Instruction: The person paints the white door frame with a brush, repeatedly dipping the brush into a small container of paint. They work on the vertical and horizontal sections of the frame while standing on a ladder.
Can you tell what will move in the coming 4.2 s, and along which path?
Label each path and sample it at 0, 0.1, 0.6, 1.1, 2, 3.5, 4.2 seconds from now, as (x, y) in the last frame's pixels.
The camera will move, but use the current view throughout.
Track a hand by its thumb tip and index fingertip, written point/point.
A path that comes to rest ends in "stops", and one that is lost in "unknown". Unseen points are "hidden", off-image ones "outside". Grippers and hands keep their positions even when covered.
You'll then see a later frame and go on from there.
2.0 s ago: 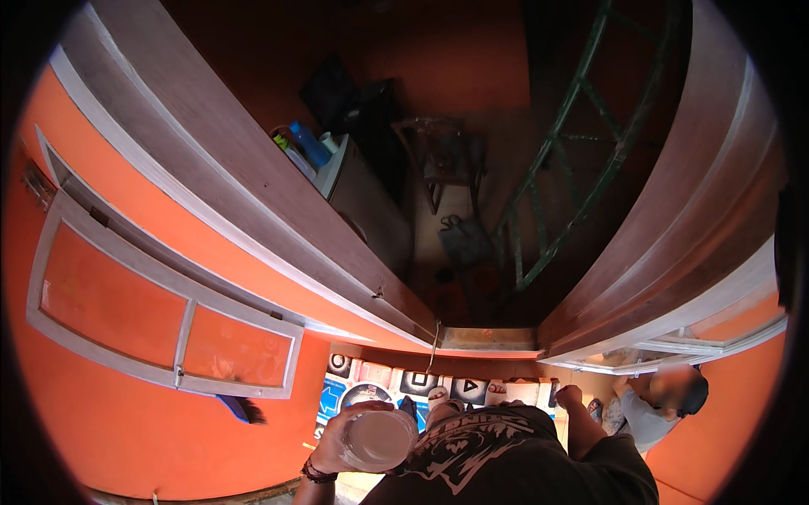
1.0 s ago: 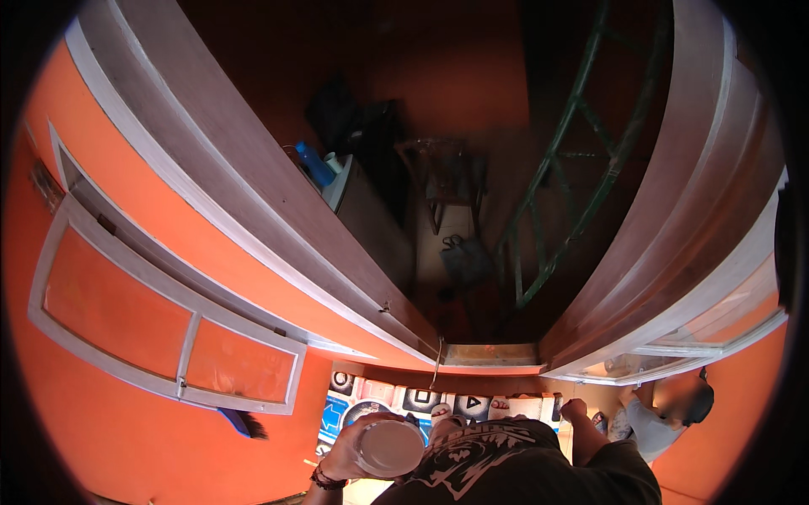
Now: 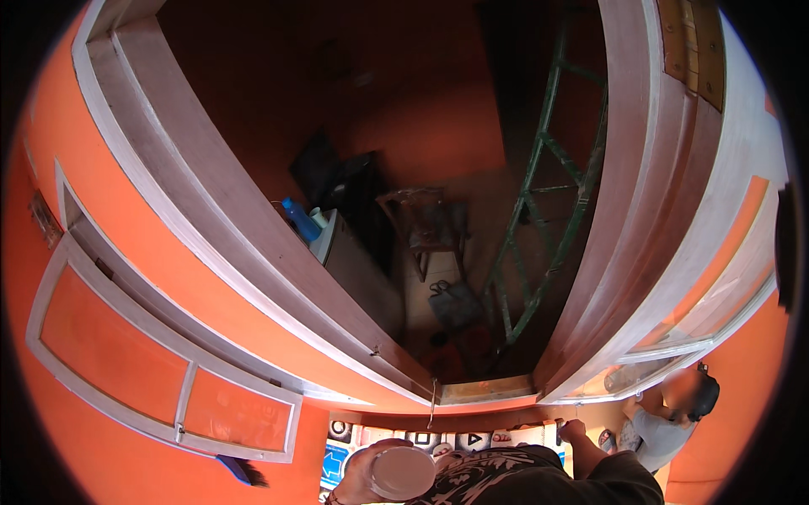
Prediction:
clear plastic paint cup: (402, 472) (389, 470) (399, 467) (399, 440) (453, 417) (455, 412) (460, 398)
left hand: (415, 494)/(403, 437) (407, 493)/(396, 436) (404, 491)/(392, 430) (423, 467)/(394, 413) (475, 439)/(441, 403) (479, 433)/(444, 398) (490, 422)/(448, 377)
right hand: (559, 431)/(564, 430) (560, 428)/(564, 424) (554, 426)/(559, 422) (510, 408)/(515, 404) (482, 403)/(483, 396) (496, 386)/(494, 387) (492, 370)/(486, 377)

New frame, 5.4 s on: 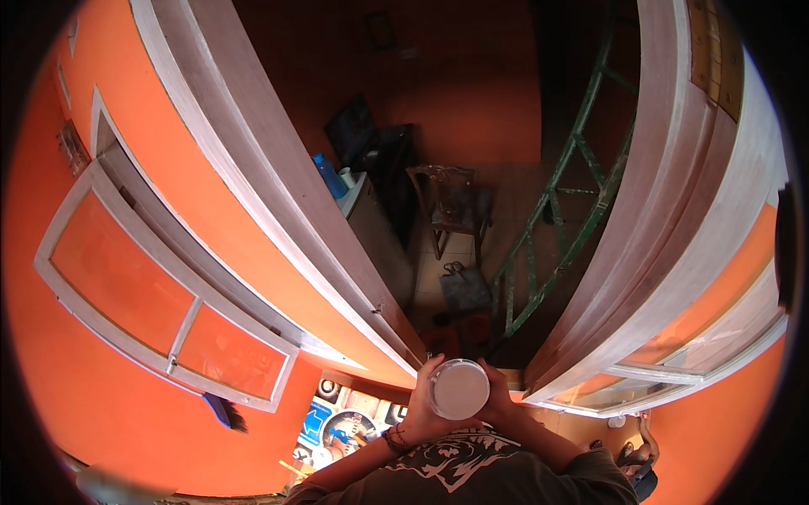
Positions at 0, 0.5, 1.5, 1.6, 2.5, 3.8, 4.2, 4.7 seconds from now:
clear plastic paint cup: (458, 389) (457, 389) (456, 393) (456, 393) (456, 393) (472, 386) (462, 379) (436, 385)
left hand: (477, 426)/(443, 357) (477, 430)/(442, 355) (478, 427)/(448, 364) (477, 428)/(446, 364) (477, 429)/(447, 365) (486, 426)/(451, 349) (484, 415)/(441, 352) (458, 414)/(414, 366)
right hand: (480, 358)/(452, 366) (480, 361)/(452, 367) (478, 363)/(450, 370) (477, 363)/(450, 370) (478, 364)/(450, 371) (475, 368)/(464, 364) (493, 362)/(486, 355) unknown

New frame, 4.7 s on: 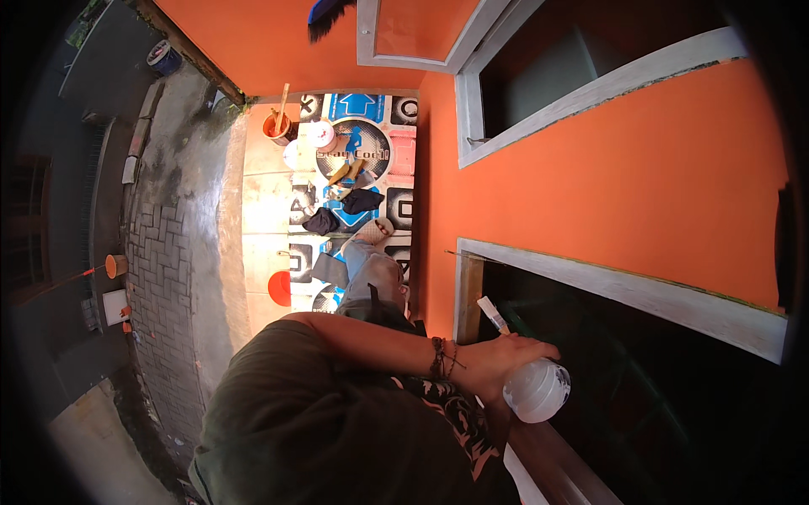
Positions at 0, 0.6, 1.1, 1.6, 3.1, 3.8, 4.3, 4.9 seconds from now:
clear plastic paint cup: (537, 389) (540, 323) (505, 211) (465, 179) (491, 197) (484, 199) (465, 216) (465, 203)
paintbrush with red-tipped wooden handle: hidden hidden hidden hidden (546, 256) (528, 246) (499, 243) (522, 234)
left hand: (505, 415)/(556, 357) (505, 355)/(562, 290) (481, 267)/(524, 163) (455, 239)/(473, 133) (479, 212)/(520, 145) (472, 216)/(508, 149) (451, 228)/(487, 167) (452, 214)/(489, 153)

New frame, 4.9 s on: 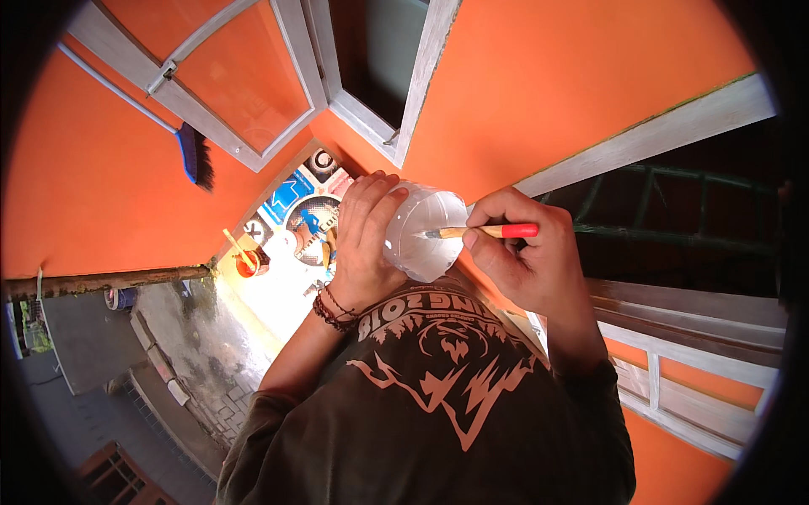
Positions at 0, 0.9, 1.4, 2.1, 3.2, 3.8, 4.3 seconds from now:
clear plastic paint cup: (425, 232) (443, 228) (444, 233) (442, 240) (452, 242) (509, 280) (499, 296)
paintbrush with red-tipped wooden handle: (478, 231) (494, 238) (489, 262) (493, 233) (511, 253) (551, 297) (564, 299)
left hand: (425, 242)/(405, 190) (435, 237)/(427, 187) (431, 239)/(430, 195) (435, 245)/(427, 202) (455, 260)/(439, 203) (514, 307)/(505, 242) (516, 319)/(487, 260)
right hand: (471, 239)/(479, 222) (495, 250)/(496, 235) (489, 268)/(484, 259) (485, 238)/(493, 231) (541, 243)/(529, 246) (568, 304)/(568, 295) (584, 300)/(582, 295)

